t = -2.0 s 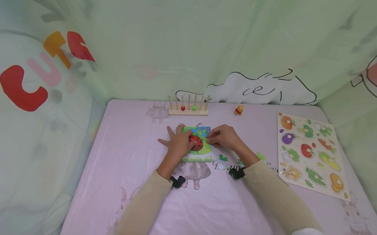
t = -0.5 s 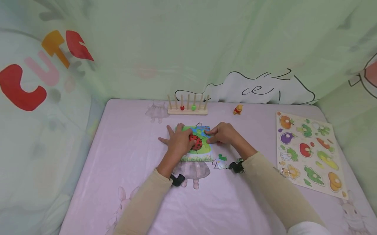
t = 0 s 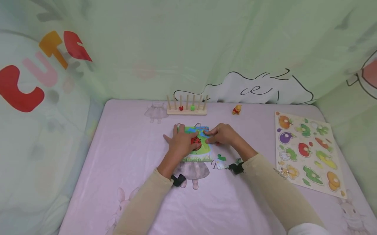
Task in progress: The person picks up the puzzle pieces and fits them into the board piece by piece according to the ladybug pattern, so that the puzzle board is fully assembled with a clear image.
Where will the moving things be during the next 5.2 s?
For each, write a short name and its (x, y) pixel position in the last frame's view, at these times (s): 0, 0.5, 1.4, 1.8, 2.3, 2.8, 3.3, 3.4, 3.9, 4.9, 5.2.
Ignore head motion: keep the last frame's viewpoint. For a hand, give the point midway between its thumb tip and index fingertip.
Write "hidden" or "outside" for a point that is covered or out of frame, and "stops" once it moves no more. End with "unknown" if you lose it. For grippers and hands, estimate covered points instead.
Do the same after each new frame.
left hand: (208, 138) (209, 138) (209, 138) (205, 138) (195, 139) (190, 144) stops
right hand: (214, 137) (214, 138) (214, 137) (214, 137) (214, 137) (214, 137) (219, 139) (221, 142) (229, 155) stops

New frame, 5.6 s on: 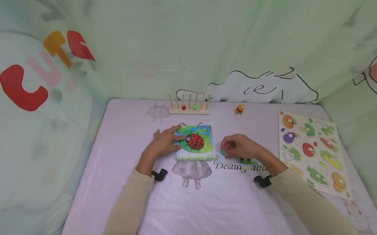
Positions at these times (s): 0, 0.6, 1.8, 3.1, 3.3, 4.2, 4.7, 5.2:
pale blue puzzle piece with green patch: (223, 155) (213, 151) (194, 150) (186, 150) stops
right hand: (232, 153) (221, 147) (202, 144) (197, 146) (197, 146) (197, 146) (198, 146) (196, 141)

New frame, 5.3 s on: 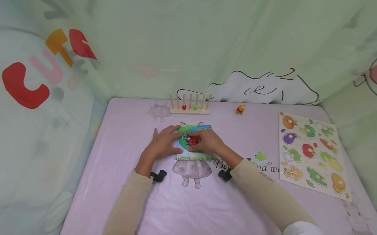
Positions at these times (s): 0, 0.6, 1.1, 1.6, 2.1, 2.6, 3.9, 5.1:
right hand: (197, 141) (197, 141) (197, 141) (197, 141) (197, 141) (206, 141) (254, 158) (256, 161)

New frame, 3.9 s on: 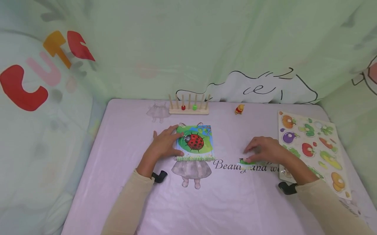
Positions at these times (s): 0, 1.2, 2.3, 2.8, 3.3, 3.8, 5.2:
green puzzle piece with black ladybug legs: (247, 162) (245, 161) (225, 152) (209, 151) (201, 151) (198, 152) (195, 152)
right hand: (253, 157) (255, 161) (238, 149) (222, 148) (215, 147) (212, 149) (209, 150)

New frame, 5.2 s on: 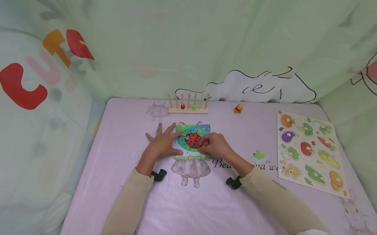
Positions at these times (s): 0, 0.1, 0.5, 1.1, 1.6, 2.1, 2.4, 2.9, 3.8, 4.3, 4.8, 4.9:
right hand: (208, 149) (208, 149) (207, 147) (207, 144) (207, 142) (206, 142) (206, 141) (206, 141) (206, 141) (208, 142) (223, 141) (227, 141)

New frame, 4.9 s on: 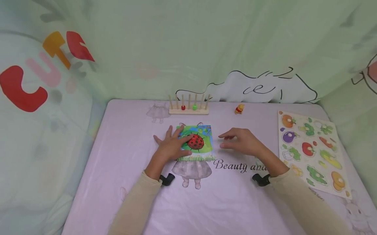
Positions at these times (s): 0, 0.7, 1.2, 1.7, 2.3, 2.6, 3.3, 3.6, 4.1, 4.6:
lime green and white puzzle piece: (261, 157) (261, 157) (261, 156) (261, 156) (260, 156) (254, 155) (228, 152) (218, 151) (209, 150) (206, 151)
right hand: (228, 142) (253, 150) (264, 153) (267, 155) (267, 155) (262, 151) (235, 147) (228, 147) (221, 146) (217, 146)

